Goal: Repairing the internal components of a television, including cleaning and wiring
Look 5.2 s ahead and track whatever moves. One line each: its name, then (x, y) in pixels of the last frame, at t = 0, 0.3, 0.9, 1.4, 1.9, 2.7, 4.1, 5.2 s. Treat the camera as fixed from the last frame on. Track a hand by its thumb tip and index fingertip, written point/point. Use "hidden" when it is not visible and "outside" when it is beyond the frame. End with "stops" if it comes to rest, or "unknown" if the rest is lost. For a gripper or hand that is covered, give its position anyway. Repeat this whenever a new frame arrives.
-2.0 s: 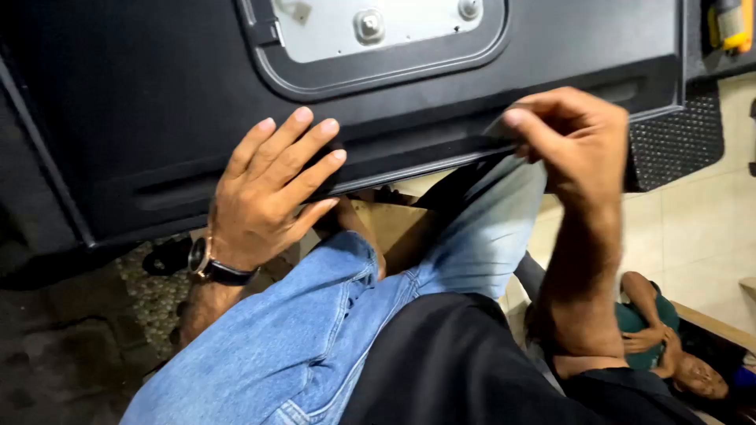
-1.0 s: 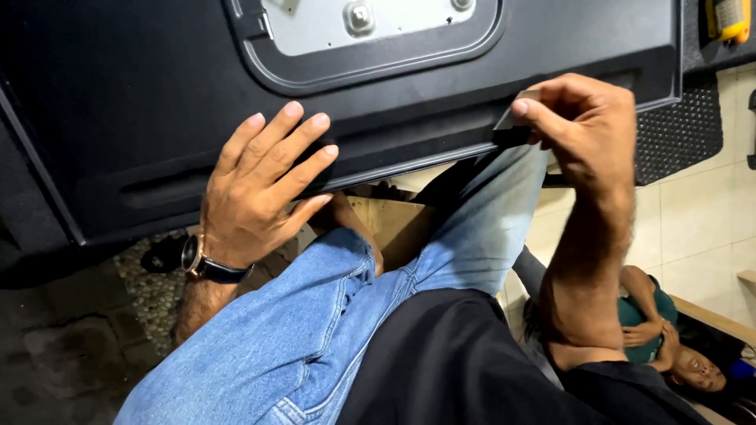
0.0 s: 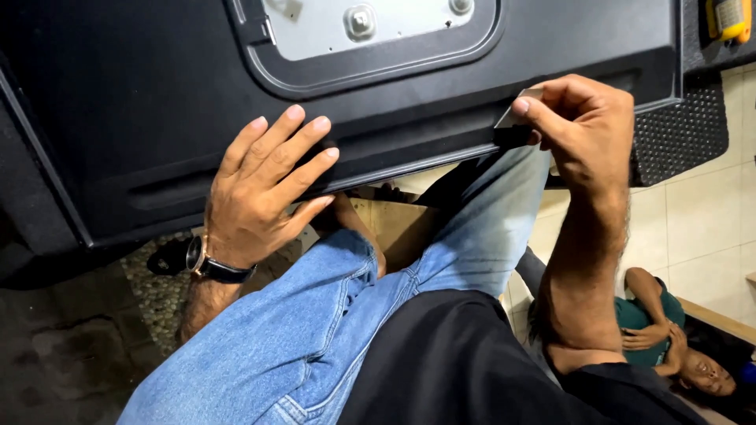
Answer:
small thin gray metal blade: (513, 111) (490, 110) (480, 111) (541, 73) (509, 83) (478, 97) (506, 96) (510, 99)
right hand: (515, 96)/(525, 105) (496, 93)/(503, 97) (491, 94)/(496, 95) (531, 72)/(542, 71) (504, 79)/(513, 82) (490, 85)/(497, 89) (514, 86)/(523, 85) (510, 87)/(515, 82)

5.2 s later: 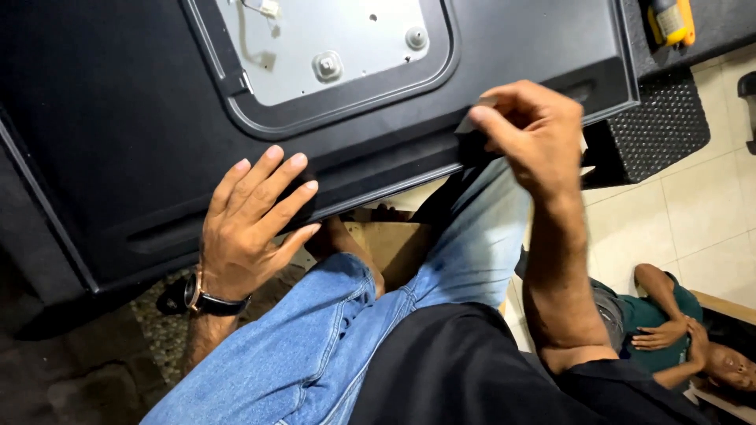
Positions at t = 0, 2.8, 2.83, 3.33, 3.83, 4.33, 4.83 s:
small thin gray metal blade: (470, 120) hidden hidden (91, 253) (56, 274) (21, 289) (35, 282)
paintbrush with orange handle: hidden (581, 99) (579, 109) (221, 261) (646, 118) (290, 251) (302, 225)
left hand: (317, 216)/(316, 185) (167, 228)/(183, 222) (146, 233)/(170, 225) (105, 237)/(137, 224) (75, 259)/(118, 244) (45, 267)/(73, 249) (56, 269)/(88, 252)
right hand: (468, 110)/(472, 105) (588, 125)/(587, 110) (588, 125)/(587, 110) (257, 285)/(226, 279) (658, 137)/(652, 128) (294, 302)/(300, 273) (326, 237)/(312, 231)

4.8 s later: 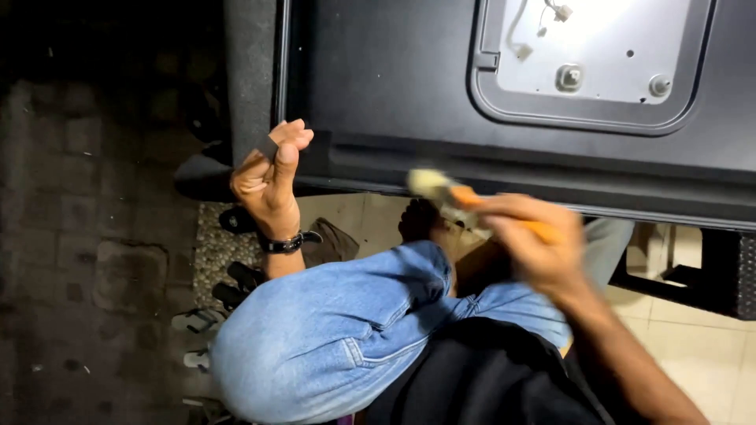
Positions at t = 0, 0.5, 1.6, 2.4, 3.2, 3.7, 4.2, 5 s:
small thin gray metal blade: (268, 148) (265, 147) (263, 149) (265, 146) (257, 143) hidden hidden (374, 101)
paintbrush with orange handle: (472, 202) (587, 208) outside outside outside outside outside outside
left hand: (291, 145)/(306, 143) (288, 142)/(305, 141) (287, 145)/(298, 146) (290, 140)/(300, 145) (283, 135)/(292, 145) (220, 133)/(232, 126) unknown
right hand: (492, 221)/(478, 211) (563, 228)/(557, 222) outside outside outside outside outside outside

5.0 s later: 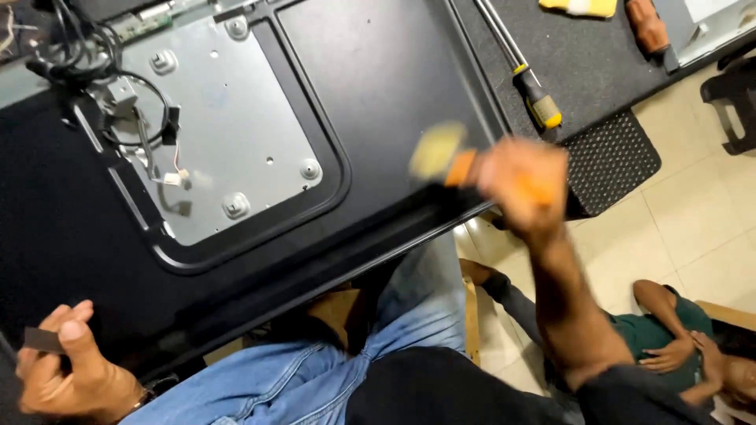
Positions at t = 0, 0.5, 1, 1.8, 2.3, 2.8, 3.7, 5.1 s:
small thin gray metal blade: (44, 341) (52, 338) (51, 353) outside outside outside outside outside
paintbrush with orange handle: (475, 169) (460, 275) (485, 245) outside outside (168, 401) outside outside
left hand: (63, 318)/(87, 310) (72, 317)/(90, 311) (78, 336)/(101, 328) outside outside outside outside outside
right hand: (482, 167)/(481, 187) (467, 279)/(459, 287) (487, 244)/(478, 249) outside outside (146, 417)/(193, 407) outside outside

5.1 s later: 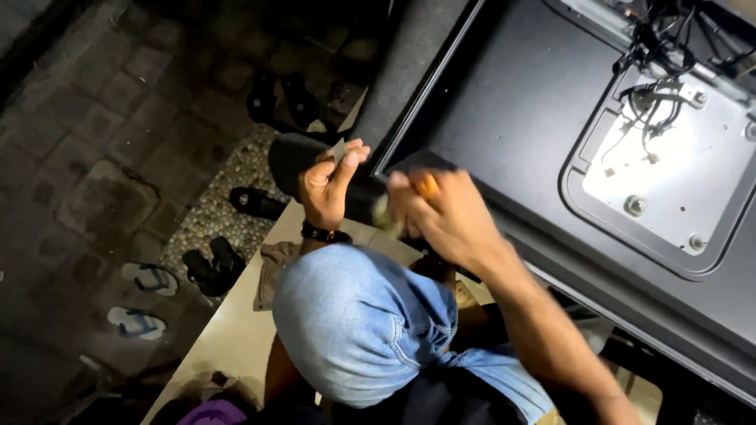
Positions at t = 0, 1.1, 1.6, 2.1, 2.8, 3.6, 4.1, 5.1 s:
small thin gray metal blade: (339, 151) (337, 150) (335, 147) (334, 152) (338, 152) (340, 157) (333, 146) (555, 160)
paintbrush with orange handle: (404, 198) outside outside outside (463, 37) (475, 277) outside outside
left hand: (355, 152)/(365, 158) (354, 150)/(364, 158) (352, 149)/(362, 158) (350, 152)/(361, 157) (353, 155)/(366, 161) (361, 158)/(370, 164) (357, 151)/(362, 158) (578, 164)/(560, 172)
right hand: (396, 175)/(406, 205) outside outside outside (438, 6)/(466, 63) (450, 280)/(470, 280) outside outside

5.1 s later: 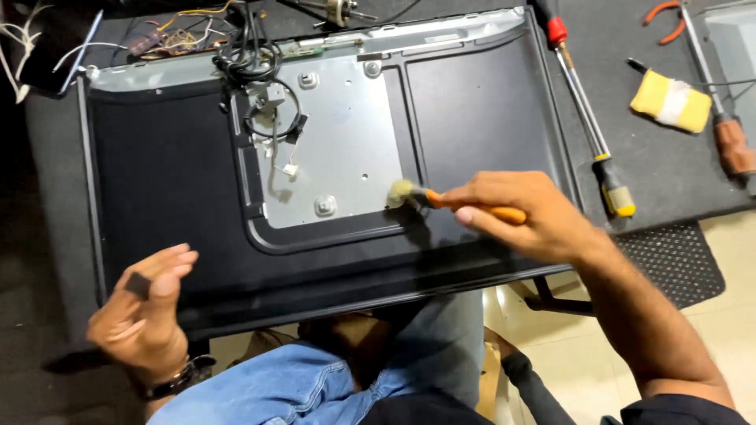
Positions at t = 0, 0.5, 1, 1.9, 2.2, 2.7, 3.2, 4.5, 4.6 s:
small thin gray metal blade: (139, 286) (197, 243) (211, 237) (309, 224) (328, 127) (371, 21) (383, 26) (375, 31) (374, 33)
paintbrush with orange handle: (446, 201) (557, 132) (616, 82) (576, 95) stops
left hand: (166, 270)/(181, 271) (220, 234)/(236, 234) (233, 226)/(247, 227) (324, 229)/(313, 248) (288, 196)/(285, 175) (227, 61)/(228, 52) (236, 66)/(236, 57) stops
right hand: (465, 204)/(445, 189) (570, 129)/(555, 123) (603, 92)/(612, 69) (294, 238)/(290, 223) (324, 131)/(331, 125) (368, 4)/(375, 11) (379, 8)/(384, 11) (370, 31)/outside (369, 32)/(375, 2)

